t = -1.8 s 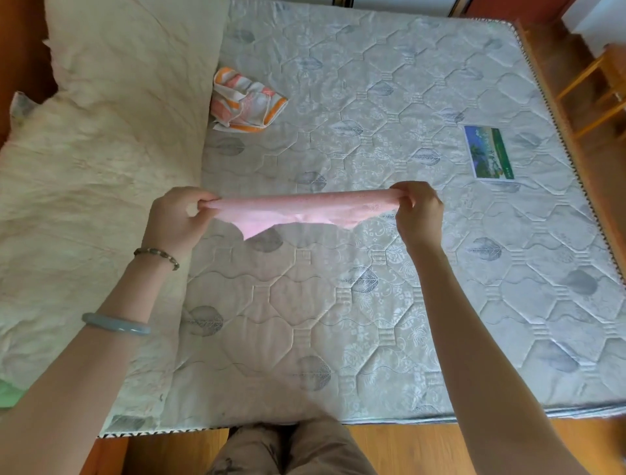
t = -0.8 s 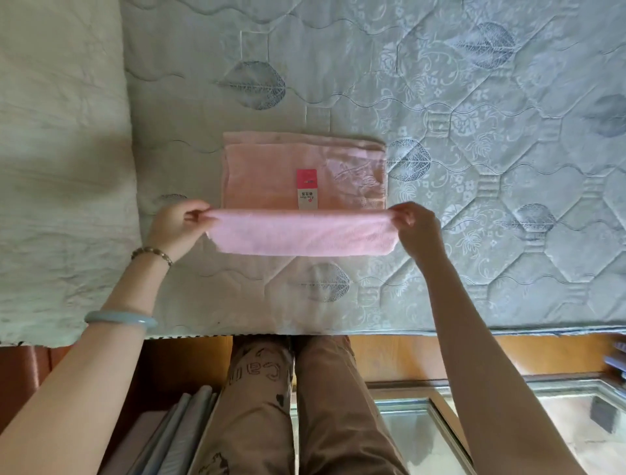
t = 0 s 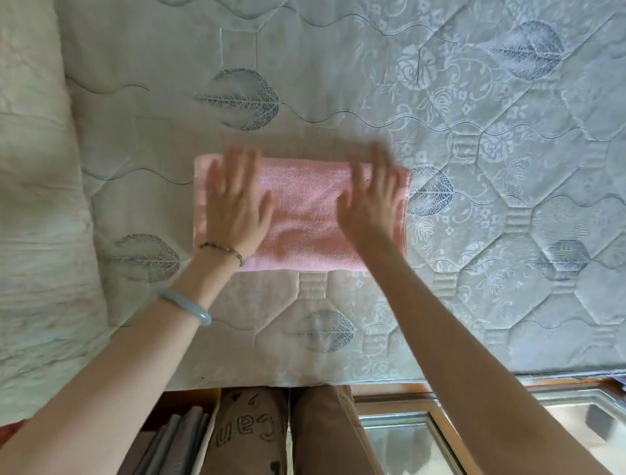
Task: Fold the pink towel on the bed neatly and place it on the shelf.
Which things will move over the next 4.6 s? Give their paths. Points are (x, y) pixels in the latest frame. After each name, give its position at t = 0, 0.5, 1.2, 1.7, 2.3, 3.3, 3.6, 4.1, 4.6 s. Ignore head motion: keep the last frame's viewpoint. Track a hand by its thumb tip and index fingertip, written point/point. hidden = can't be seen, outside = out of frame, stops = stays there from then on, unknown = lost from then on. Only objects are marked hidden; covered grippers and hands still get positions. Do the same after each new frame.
pink towel: (301, 213) (299, 214) (299, 216) (326, 217) (358, 211) (354, 214) (357, 219) (369, 225) (501, 359)
left hand: (269, 188)/(252, 152) (260, 214)/(243, 177) (229, 211)/(211, 224) (272, 208)/(261, 187) (366, 231)/(366, 200) (355, 262)/(342, 194) (337, 219)/(313, 199) (369, 254)/(346, 227) outside/(421, 322)
right hand: (353, 192)/(355, 153) (326, 210)/(337, 177) (281, 209)/(296, 178) (295, 237)/(293, 208) (378, 220)/(377, 216) (360, 211)/(367, 179) (392, 218)/(418, 210) (389, 235)/(390, 233) (562, 396)/(524, 335)

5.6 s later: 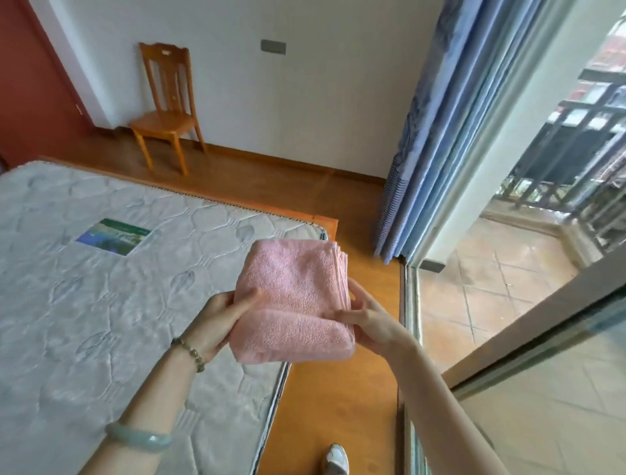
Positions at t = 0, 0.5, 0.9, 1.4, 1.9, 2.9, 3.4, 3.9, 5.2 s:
pink towel: (293, 300) (376, 224) (380, 186) (359, 146) (327, 119) (221, 100) (168, 85) (112, 79) outside
left hand: (263, 295)/(269, 301) (386, 211)/(374, 195) (378, 175)/(374, 158) (363, 116)/(353, 119) (348, 88)/(328, 91) (240, 64)/(222, 63) (184, 45)/(166, 48) (121, 41)/(106, 41) outside
right hand: (325, 322)/(321, 280) (414, 219)/(409, 197) (408, 168)/(405, 158) (383, 122)/(379, 117) (355, 89)/(344, 85) (242, 65)/(231, 65) (185, 47)/(175, 49) (125, 41)/(116, 43) outside

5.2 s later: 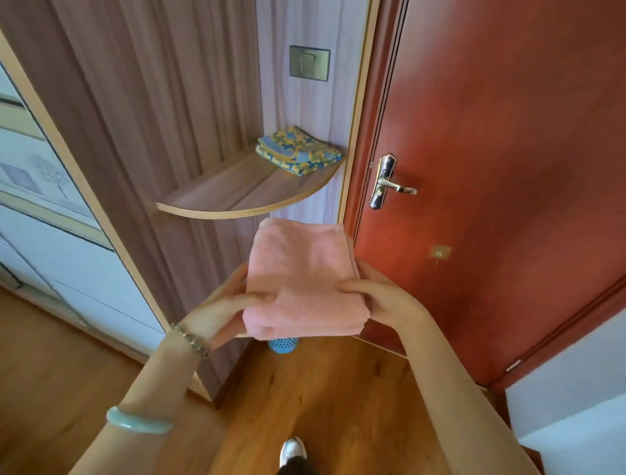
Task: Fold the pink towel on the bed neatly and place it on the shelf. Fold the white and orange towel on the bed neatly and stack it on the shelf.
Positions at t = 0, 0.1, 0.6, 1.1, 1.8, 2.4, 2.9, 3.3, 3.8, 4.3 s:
pink towel: (304, 279) (295, 251) (231, 193) (221, 208) (230, 203) (230, 203) hidden hidden hidden hidden
left hand: (277, 300)/(277, 266) (269, 257)/(267, 230) (214, 163)/(202, 165) (230, 173)/(214, 163) (170, 202)/(158, 185) outside outside outside outside outside
right hand: (333, 290)/(331, 260) (322, 251)/(320, 226) (258, 169)/(254, 165) (240, 176)/(237, 157) (200, 178)/(182, 163) outside outside outside outside outside

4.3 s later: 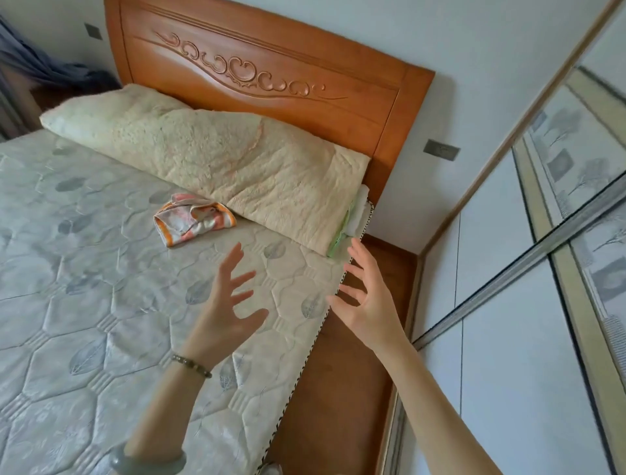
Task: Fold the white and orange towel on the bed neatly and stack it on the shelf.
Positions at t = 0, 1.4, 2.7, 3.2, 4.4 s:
white and orange striped towel: (192, 218) (192, 218) (189, 215) (191, 218) (191, 196)
left hand: (267, 311)/(244, 245) (216, 200)/(192, 175) (184, 242)/(181, 240) (182, 250)/(174, 240) (121, 197)/(119, 191)
right hand: (325, 297)/(351, 239) (250, 169)/(241, 144) (230, 219)/(225, 217) (233, 223)/(227, 221) (225, 151)/(224, 153)

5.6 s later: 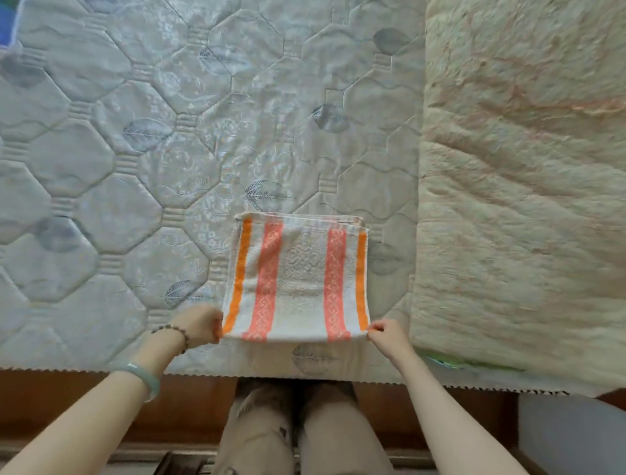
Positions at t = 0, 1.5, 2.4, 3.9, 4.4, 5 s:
white and orange striped towel: (299, 278) (298, 250) (297, 247) stops
left hand: (216, 339)/(215, 336) (287, 252)/(280, 231) (263, 227)/(258, 205) (260, 245)/(258, 227) (277, 235)/(271, 212) (250, 234)/(244, 234)
right hand: (370, 337)/(364, 342) (292, 249)/(294, 228) (332, 230)/(338, 212) (322, 246)/(323, 236) (321, 231)/(330, 212) (288, 237)/(295, 212)

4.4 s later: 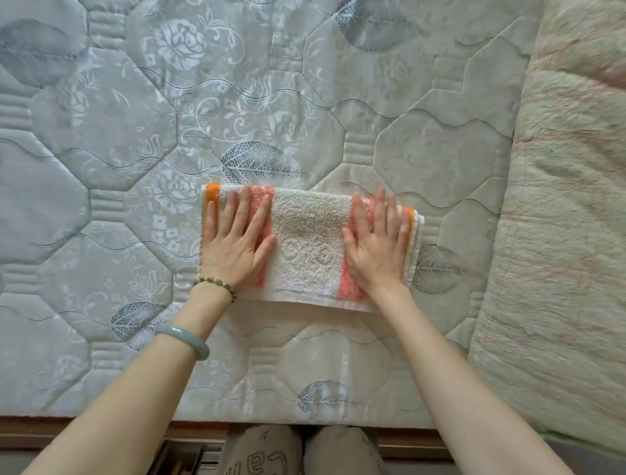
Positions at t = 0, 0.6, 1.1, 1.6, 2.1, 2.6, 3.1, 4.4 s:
white and orange striped towel: (308, 246) (308, 248) (310, 251) (362, 262) (365, 257) (372, 257) (369, 257) outside
left hand: (275, 235)/(265, 197) (232, 233)/(223, 232) (235, 237)/(219, 237) (356, 267)/(349, 247) (340, 263)/(335, 226) (371, 259)/(354, 215) (365, 262)/(356, 219) outside/(1, 453)
right hand: (345, 228)/(360, 195) (292, 236)/(305, 198) (282, 278)/(297, 238) (370, 246)/(350, 240) (406, 250)/(403, 243) (415, 247)/(430, 221) (385, 251)/(401, 223) outside/(164, 271)

